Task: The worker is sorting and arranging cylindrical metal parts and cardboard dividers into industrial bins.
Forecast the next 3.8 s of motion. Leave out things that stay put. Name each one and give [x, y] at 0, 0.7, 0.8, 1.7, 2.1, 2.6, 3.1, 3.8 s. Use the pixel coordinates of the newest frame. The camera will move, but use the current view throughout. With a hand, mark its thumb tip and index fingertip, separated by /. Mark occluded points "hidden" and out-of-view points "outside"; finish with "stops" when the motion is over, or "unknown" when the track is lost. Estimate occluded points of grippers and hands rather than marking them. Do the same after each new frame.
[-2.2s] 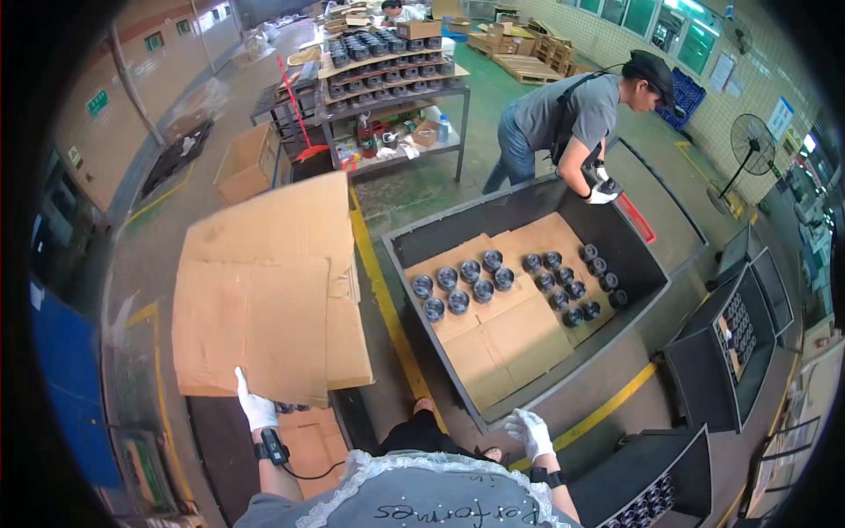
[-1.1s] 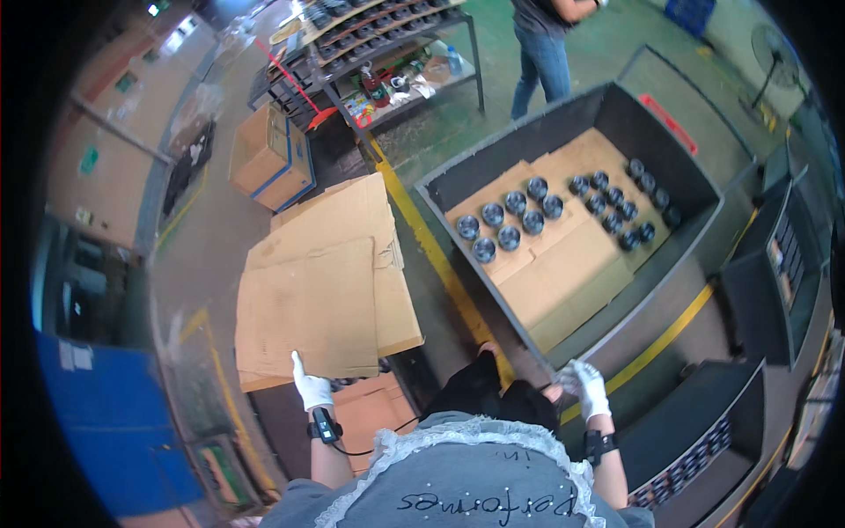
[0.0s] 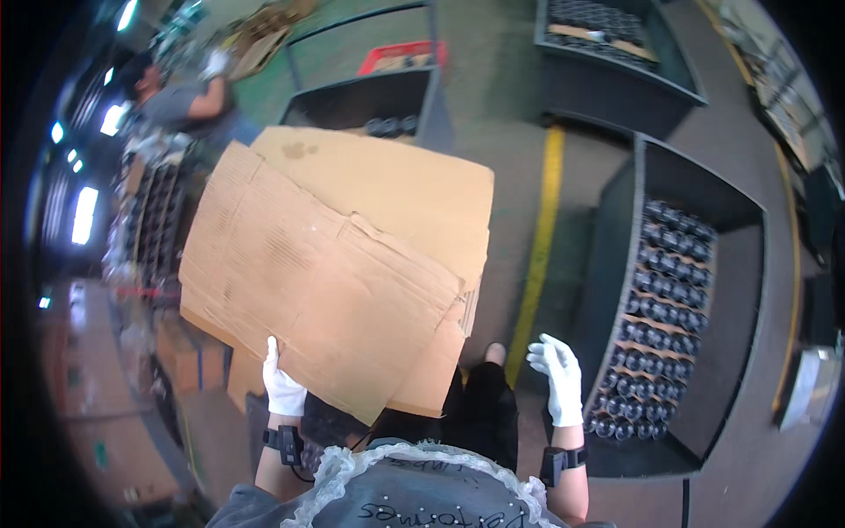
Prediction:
large cardboard sheet: [363, 251] [583, 73] [623, 73] [696, 245] [695, 259] [683, 256] [677, 272] [661, 243]
small creased cardboard sheet: [317, 284] [615, 56] [656, 55] hidden hidden [660, 407] [657, 429] [662, 347]
left hand: [269, 343]/[287, 327] [577, 128]/[581, 119] [640, 159]/[631, 131] [654, 137]/[657, 174] [689, 190]/[685, 191] [683, 218]/[677, 223] [658, 234]/[652, 244] [591, 191]/[591, 184]
right hand: [548, 348]/[543, 337] [563, 231]/[598, 187] [599, 231]/[632, 198] [714, 336]/[711, 332] [722, 350]/[710, 338] [647, 439]/[637, 426] [647, 465]/[633, 458] [655, 384]/[647, 382]

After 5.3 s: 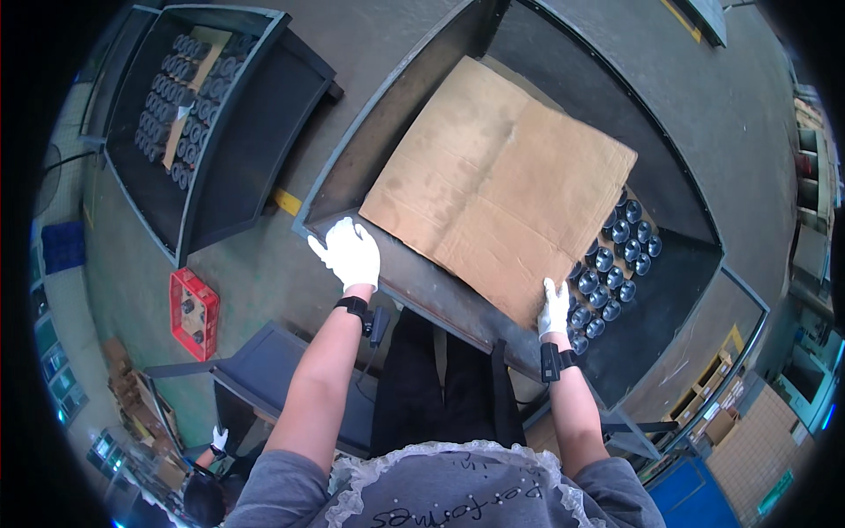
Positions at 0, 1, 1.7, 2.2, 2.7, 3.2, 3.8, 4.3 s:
small creased cardboard sheet: [541, 209] [494, 213] [497, 211] [512, 204] stops
right hand: [547, 280]/[553, 273] [490, 273]/[491, 274] [495, 272]/[499, 271] [507, 267]/[511, 267] [510, 267]/[512, 265] [510, 272]/[512, 274] [506, 262]/[512, 261] [505, 263]/[513, 266]

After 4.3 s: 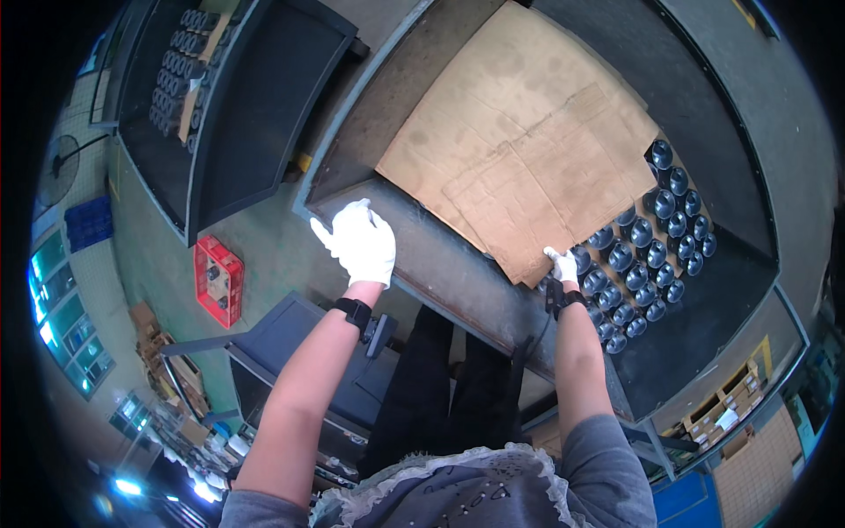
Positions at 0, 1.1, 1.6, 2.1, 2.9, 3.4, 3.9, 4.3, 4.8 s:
small creased cardboard sheet: [551, 182] [552, 175] [556, 122] [540, 110] [556, 92] [560, 93] [593, 116] [600, 170] [540, 148]
right hand: [544, 247]/[552, 249] [556, 252]/[559, 245] [499, 172]/[495, 170] [592, 205]/[600, 205] [605, 185]/[603, 178] [611, 184]/[609, 180] [656, 213]/[655, 207] [709, 120]/[701, 109] [578, 227]/[582, 231]

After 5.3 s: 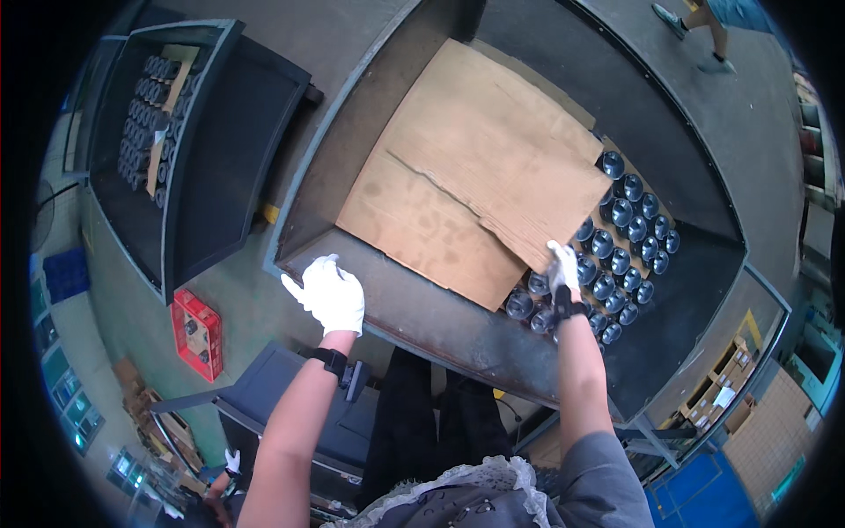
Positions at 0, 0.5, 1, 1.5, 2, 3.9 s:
small creased cardboard sheet: [504, 185] [538, 135] [511, 182] [518, 163] [521, 151] [512, 104]
right hand: [551, 245]/[557, 246] [425, 236]/[464, 199] [527, 247]/[519, 246] [542, 210]/[534, 217] [512, 187]/[498, 194] [554, 191]/[559, 175]

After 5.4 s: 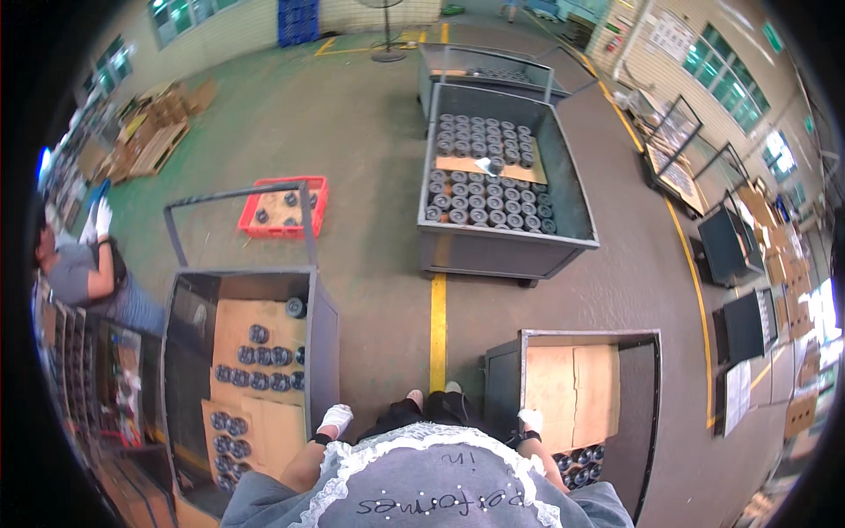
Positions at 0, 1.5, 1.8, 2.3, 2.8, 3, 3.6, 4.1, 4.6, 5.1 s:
pair of metal pistons: [228, 424] [228, 424] [228, 424] [238, 417] [240, 424] [257, 408] [519, 454] [566, 457] [542, 395] [531, 385]
pair of metal pistons: [231, 446] [231, 446] [231, 446] [231, 446] [238, 449] [250, 449] [341, 437] [562, 379] [540, 365] [534, 360]
left hand: [348, 416]/[347, 416] [328, 484]/[337, 488] [264, 469]/[272, 472] [258, 465]/[254, 464] [234, 448]/[236, 447] [252, 448]/[246, 446] [338, 434]/[341, 430] [552, 384]/[551, 379] [549, 364]/[544, 353] [540, 365]/[537, 351]
right hand: [521, 410]/[525, 412] [286, 320]/[267, 321] [249, 393]/[236, 393] [245, 419]/[244, 417] [251, 421]/[247, 423] [272, 413]/[262, 408] [520, 462]/[518, 454] [564, 464]/[565, 460] [543, 393]/[541, 397] [529, 381]/[528, 386]

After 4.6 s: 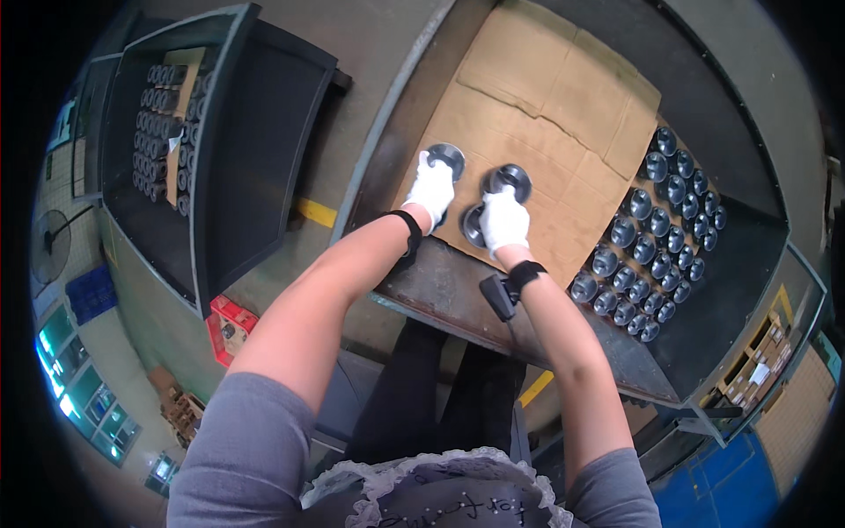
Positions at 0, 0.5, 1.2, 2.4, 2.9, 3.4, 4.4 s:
pair of metal pistons: [495, 205] [467, 210] stops
pair of metal pistons: [452, 479] [452, 479] [452, 479] [452, 479] [451, 473] [455, 461] [528, 447]
pair of metal pistons: [468, 484] [468, 484] [468, 484] [468, 484] [469, 481] [476, 468] [452, 511]
left hand: [444, 164]/[425, 153] [439, 177]/[416, 163] [418, 243]/[421, 240] [492, 499]/[496, 494] [469, 476]/[464, 474] [476, 467]/[477, 465] [452, 513]/[452, 512]
right hand: [493, 196]/[500, 195] [459, 206]/[470, 203] [475, 238]/[475, 231] [430, 491]/[431, 484] [453, 471]/[456, 470] [449, 464]/[456, 455] [547, 440]/[535, 426]

